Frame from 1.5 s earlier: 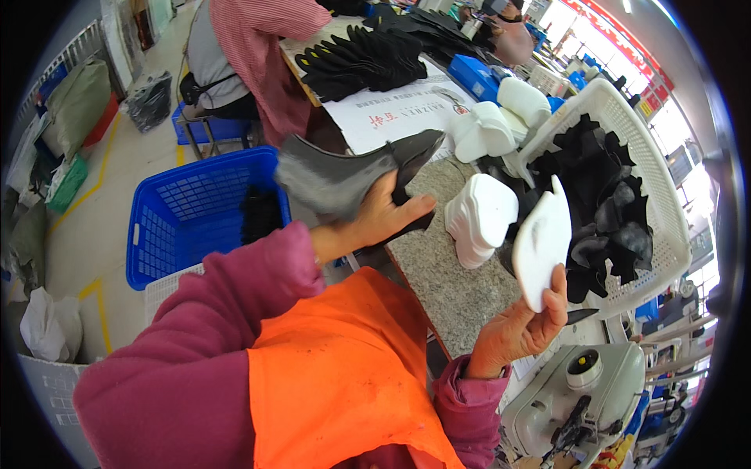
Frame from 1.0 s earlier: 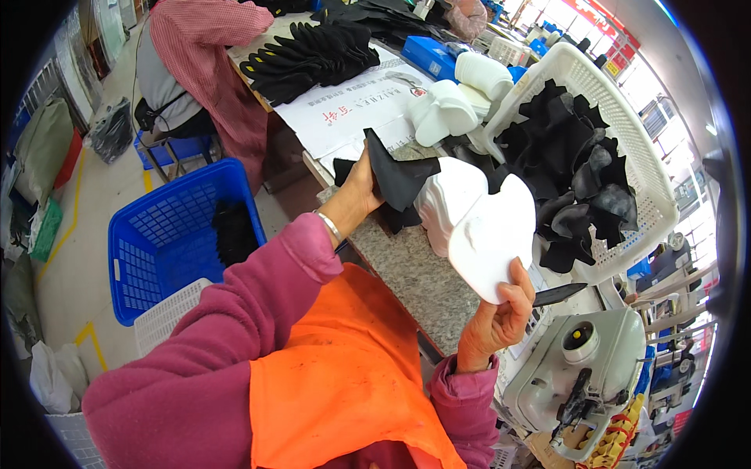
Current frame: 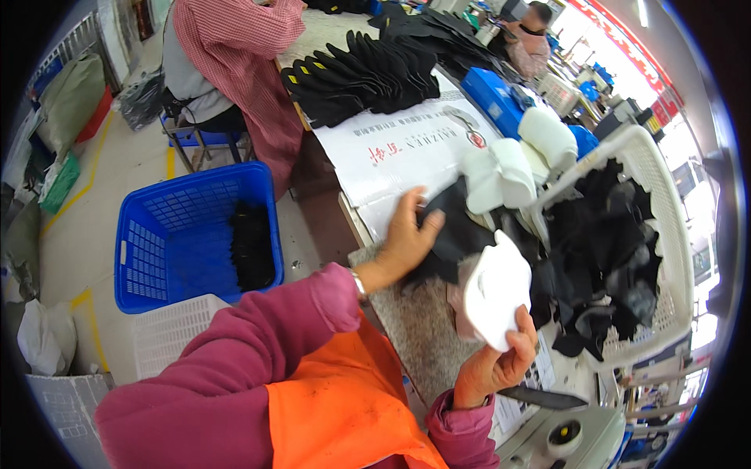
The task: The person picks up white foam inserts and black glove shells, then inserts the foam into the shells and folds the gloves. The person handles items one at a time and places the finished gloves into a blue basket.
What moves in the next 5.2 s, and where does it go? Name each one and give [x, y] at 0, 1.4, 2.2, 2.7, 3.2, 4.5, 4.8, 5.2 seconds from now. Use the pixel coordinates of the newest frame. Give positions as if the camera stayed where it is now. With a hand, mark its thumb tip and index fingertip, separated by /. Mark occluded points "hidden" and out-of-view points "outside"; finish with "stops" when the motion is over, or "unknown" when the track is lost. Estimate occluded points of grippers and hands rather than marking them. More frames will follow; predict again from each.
black glove shell: [448, 232] [386, 248] hidden hidden hidden hidden hidden hidden
creased white foam insert: [498, 291] [289, 244] [119, 278] [47, 274] [37, 358] hidden hidden hidden
empty white plastic basket: [174, 334] [183, 345] [190, 443] outside outside outside outside hidden
left hand: [438, 217]/[420, 190] [197, 371]/[212, 379] [214, 464]/[229, 467] [178, 440]/[178, 460] [46, 373]/[43, 373] unknown
right hand: [497, 331]/[505, 339] [323, 248]/[322, 243] [123, 268]/[125, 264] [50, 260]/[46, 258] unknown

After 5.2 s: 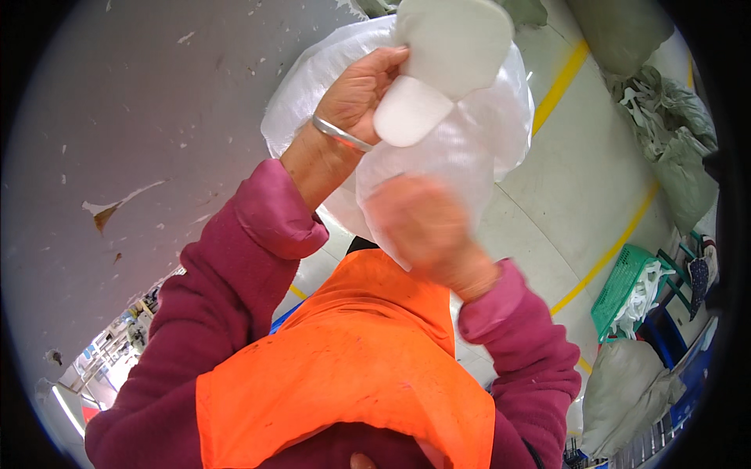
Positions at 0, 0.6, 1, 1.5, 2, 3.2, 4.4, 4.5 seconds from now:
creased white foam insert: [446, 61] [438, 171] [437, 69] [443, 151] [417, 57] hidden hidden hidden
smooth white foam insert: hidden hidden hidden hidden hidden [459, 128] [202, 367] [202, 370]
large white woven sack: [405, 141] [448, 136] [446, 132] [456, 115] [457, 116] [454, 110] [482, 88] [482, 88]
left hand: [398, 46]/[422, 48] [421, 162]/[423, 155] [400, 58]/[410, 54] [423, 118]/[435, 120] [370, 33]/[387, 25] [391, 93]/[391, 78] [204, 374]/[210, 369] [204, 374]/[209, 370]
right hand: [402, 204]/[391, 188] [516, 134]/[499, 106] [414, 194]/[415, 191] [458, 122]/[456, 95] [446, 167]/[438, 153] [472, 123]/[468, 120] [190, 364]/[191, 353] [190, 369]/[191, 359]

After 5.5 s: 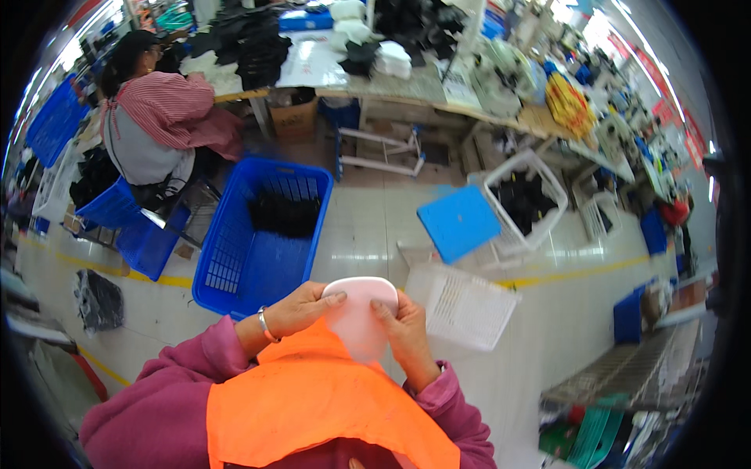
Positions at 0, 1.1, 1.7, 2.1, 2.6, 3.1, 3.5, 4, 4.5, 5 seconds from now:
black glove shell: [359, 57] [359, 57] [356, 58] [365, 71] [421, 79] [435, 95] [437, 106] [440, 111] [437, 114] [440, 107]
smooth white foam insert: [360, 313] [397, 71] [414, 75] [410, 73] [440, 103] [455, 136] [470, 113] [456, 98] [456, 104] [458, 107]
left hand: [343, 296]/[356, 303] [339, 61]/[339, 69] [353, 61]/[354, 61] [383, 85]/[380, 80] [408, 98]/[419, 85] [400, 96]/[434, 77] [426, 102]/[431, 97] [450, 102]/[452, 104] [444, 105]/[443, 106] [440, 110]/[447, 108]
right hand: [372, 300]/[371, 292] [402, 66]/[397, 65] [414, 70]/[410, 76] [412, 67]/[411, 69] [445, 102]/[441, 101] [457, 128]/[453, 128] [473, 109]/[469, 108] [463, 94]/[453, 88] [464, 96]/[461, 92] [468, 91]/[468, 91]

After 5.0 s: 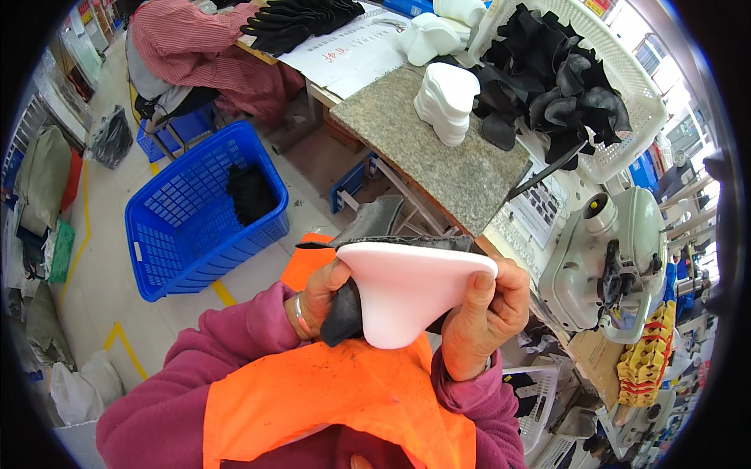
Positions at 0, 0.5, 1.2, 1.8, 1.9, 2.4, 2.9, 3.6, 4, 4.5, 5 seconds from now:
black glove shell: [364, 252] [382, 263] [389, 283] [360, 273] [358, 267] [354, 266] [322, 247] [324, 97] [398, 45] [413, 105] [439, 210]
smooth white foam insert: [411, 285] [450, 277] [490, 289] [423, 246] [419, 221] [390, 221] [371, 182] [328, 90] [383, 56] [399, 93] [499, 234]
left hand: [344, 260]/[414, 257] [393, 317]/[423, 286] [407, 349]/[436, 311] [365, 263]/[412, 273] [358, 234]/[399, 241] [330, 230]/[412, 230] [313, 170]/[373, 167] [273, 68]/[321, 59] [348, 31]/[382, 32] [358, 62]/[409, 59] [478, 227]/[475, 235]
right hand: [474, 270]/[480, 269] [484, 243]/[509, 226] [471, 254]/[484, 214] [466, 202]/[461, 195] [495, 191]/[496, 162] [397, 191]/[394, 137] [420, 264]/[428, 222] [383, 341]/[384, 341] [370, 315]/[371, 316] [380, 310]/[381, 308] [576, 268]/[582, 239]

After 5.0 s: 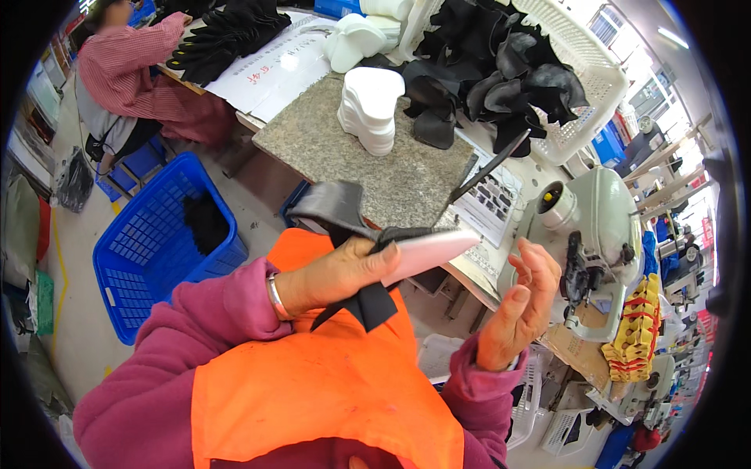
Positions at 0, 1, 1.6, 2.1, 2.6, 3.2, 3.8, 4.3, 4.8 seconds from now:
black glove shell: [352, 240] [366, 274] [385, 289] [377, 300] [348, 261] [350, 264] [373, 275] [463, 194] [619, 96]
smooth white foam insert: [428, 254] [430, 216] [425, 234] [378, 222] [379, 187] [391, 201] [404, 202] [457, 176] [610, 88]
left hand: [395, 255]/[406, 255] [335, 191]/[384, 211] [412, 229]/[418, 240] [391, 224]/[398, 236] [346, 176]/[387, 202] [357, 183]/[388, 190] [382, 211]/[397, 196] [453, 170]/[451, 164] [582, 87]/[594, 60]
right hand: [519, 287]/[528, 250] [423, 248]/[434, 212] [426, 272]/[430, 239] [402, 249]/[397, 226] [437, 228]/[411, 234] [462, 235]/[393, 205] [415, 221]/[416, 197] [450, 208]/[466, 174] [600, 106]/[616, 99]

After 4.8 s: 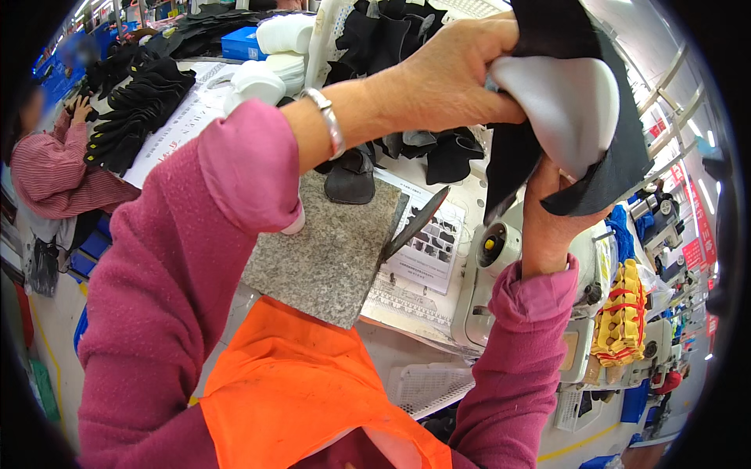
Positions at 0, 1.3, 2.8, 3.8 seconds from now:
black glove shell: [575, 117] [466, 208] [423, 234] [447, 231]
smooth white foam insert: [561, 108] [440, 225] [398, 259] [424, 253]
stack of white foam inserts: [296, 218] [296, 218] [296, 218] [255, 136]
left hand: [518, 118]/[534, 70] [413, 212]/[440, 186] [402, 205]/[403, 197] [277, 164]/[288, 145]
right hand: [547, 134]/[570, 119] [483, 227]/[486, 199] [433, 248]/[447, 244] [456, 242]/[475, 236]

